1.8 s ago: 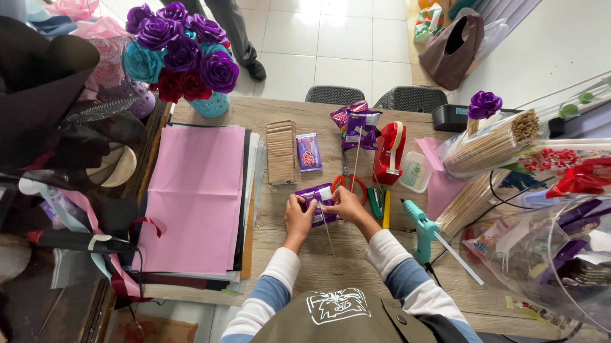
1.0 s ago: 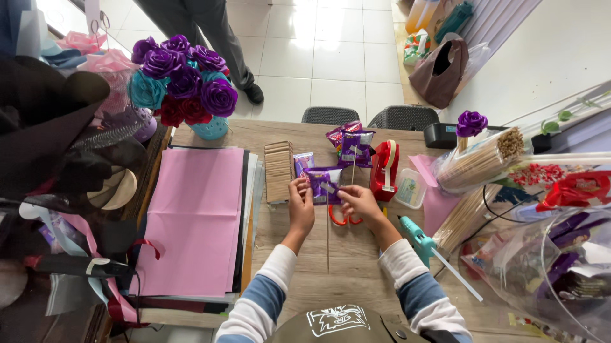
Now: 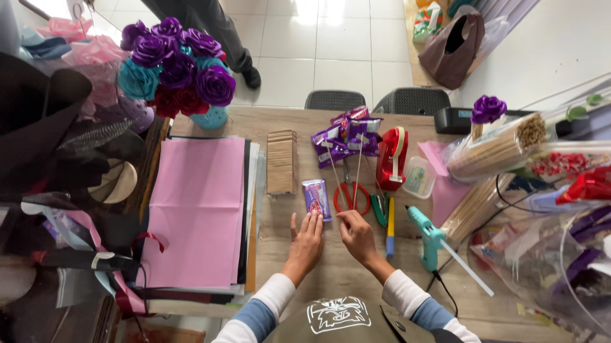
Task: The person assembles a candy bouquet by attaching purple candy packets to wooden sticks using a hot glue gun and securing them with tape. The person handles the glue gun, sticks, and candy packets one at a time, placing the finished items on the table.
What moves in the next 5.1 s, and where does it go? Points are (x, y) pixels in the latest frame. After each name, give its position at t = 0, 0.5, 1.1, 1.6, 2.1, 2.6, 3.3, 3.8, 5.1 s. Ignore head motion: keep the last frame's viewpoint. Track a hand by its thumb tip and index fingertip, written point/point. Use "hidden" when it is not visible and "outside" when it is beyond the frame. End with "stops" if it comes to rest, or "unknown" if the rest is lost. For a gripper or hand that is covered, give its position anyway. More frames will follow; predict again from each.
light purple candy packet: (316, 200) (340, 251) (360, 245) (369, 245) stops
thin wooden stick: hidden hidden hidden hidden hidden hidden (395, 265) (361, 260) (354, 259)
teal hot glue gun: (428, 233) (428, 233) (428, 233) (428, 233) (428, 233) (428, 233) (428, 233) (429, 232) (417, 243)
left hand: (321, 236)/(321, 216) (340, 281)/(342, 268) (345, 280)/(353, 262) (391, 260)/(402, 242) (501, 175)/(534, 144) (501, 174)/(527, 146) (400, 258)/(403, 253) (371, 253)/(370, 248) (367, 250)/(363, 245)
right hand: (343, 222)/(337, 217) (344, 263)/(351, 263) (364, 276)/(360, 256) (409, 257)/(400, 247) (530, 140)/(531, 137) (553, 145)/(550, 144) (417, 239)/(426, 221) (415, 245)/(437, 238) (400, 253)/(410, 254)

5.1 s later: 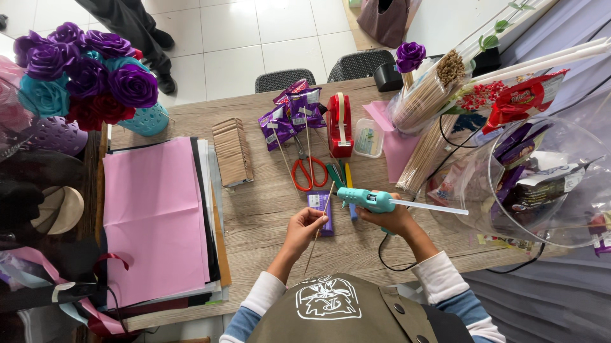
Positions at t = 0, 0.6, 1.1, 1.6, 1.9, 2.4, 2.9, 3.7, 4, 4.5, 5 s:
thin wooden stick: (318, 230) (319, 230) (320, 230) (321, 231) (322, 232) (321, 232) (326, 238) (332, 247) stops
teal hot glue gun: (370, 200) (373, 199) (376, 196) (377, 196) (379, 191) (382, 187) (381, 193) stops
left hand: (328, 218)/(324, 214) (329, 219)/(325, 215) (329, 220)/(326, 216) (330, 222)/(327, 217) (332, 222)/(329, 218) (329, 221)/(326, 218) (331, 225)/(329, 221) (315, 257)/(316, 230) (316, 255)/(317, 227) stops
right hand: (356, 213)/(366, 212) (359, 211)/(369, 211) (362, 209)/(372, 207) (361, 208)/(371, 206) (369, 203)/(378, 199) (369, 196)/(382, 183) (348, 245)/(347, 241) (330, 252)/(330, 248) stops

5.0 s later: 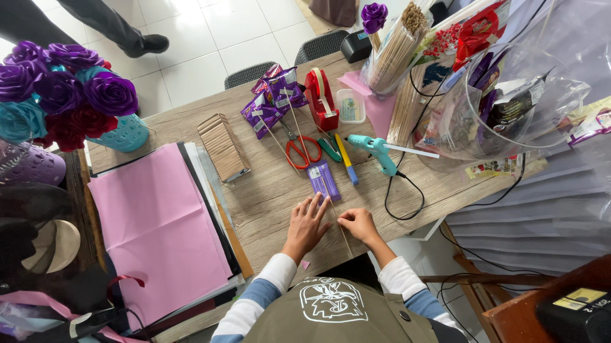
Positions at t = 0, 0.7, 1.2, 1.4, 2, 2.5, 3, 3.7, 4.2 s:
left hand: (328, 226)/(327, 197) (332, 223)/(329, 197) (332, 220)/(328, 197) (333, 219)/(329, 197) (330, 219)/(328, 197) (325, 215)/(330, 193) (328, 143)/(327, 116) (327, 140)/(325, 112) (326, 140)/(325, 111)
right hand: (338, 221)/(338, 217) (339, 221)/(338, 218) (338, 219)/(337, 219) (337, 222)/(338, 218) (337, 221)/(334, 208) (336, 216)/(338, 204) (338, 120)/(337, 114) (333, 108)/(333, 113) (335, 122)/(335, 124)

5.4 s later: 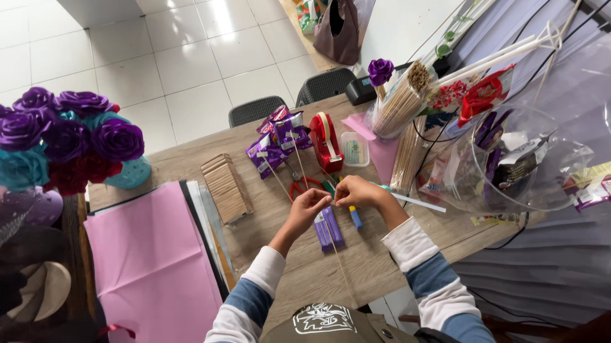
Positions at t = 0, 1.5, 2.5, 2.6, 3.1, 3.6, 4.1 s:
small piece of tape: (333, 201) (323, 228) stops
left hand: (332, 198)/(331, 195) (324, 228)/(308, 226) (324, 229)/(314, 229) stops
right hand: (337, 207)/(338, 205) (331, 227)/(337, 220) stops

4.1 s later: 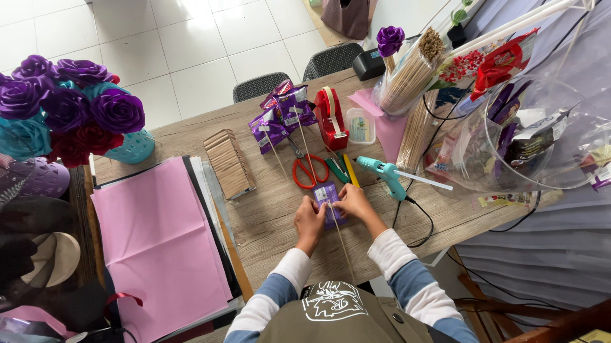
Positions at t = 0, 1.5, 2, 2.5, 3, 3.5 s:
light purple candy packet: (329, 205) (312, 203) (318, 195) (311, 199) (322, 192) (322, 193)
thin wooden stick: (342, 241) (321, 248) (322, 246) (323, 244) (370, 205) (373, 208)
small piece of tape: (329, 205) hidden hidden (310, 198) hidden hidden
left hand: (324, 205)/(315, 209) (314, 201)/(307, 191) (306, 202)/(309, 194) (296, 198)/(300, 192) (298, 202)/(293, 196) (294, 201)/(295, 209)
right hand: (335, 205)/(340, 199) (312, 203)/(313, 202) (314, 200)/(320, 194) (311, 204)/(313, 195) (325, 205)/(323, 207) (320, 212)/(316, 209)

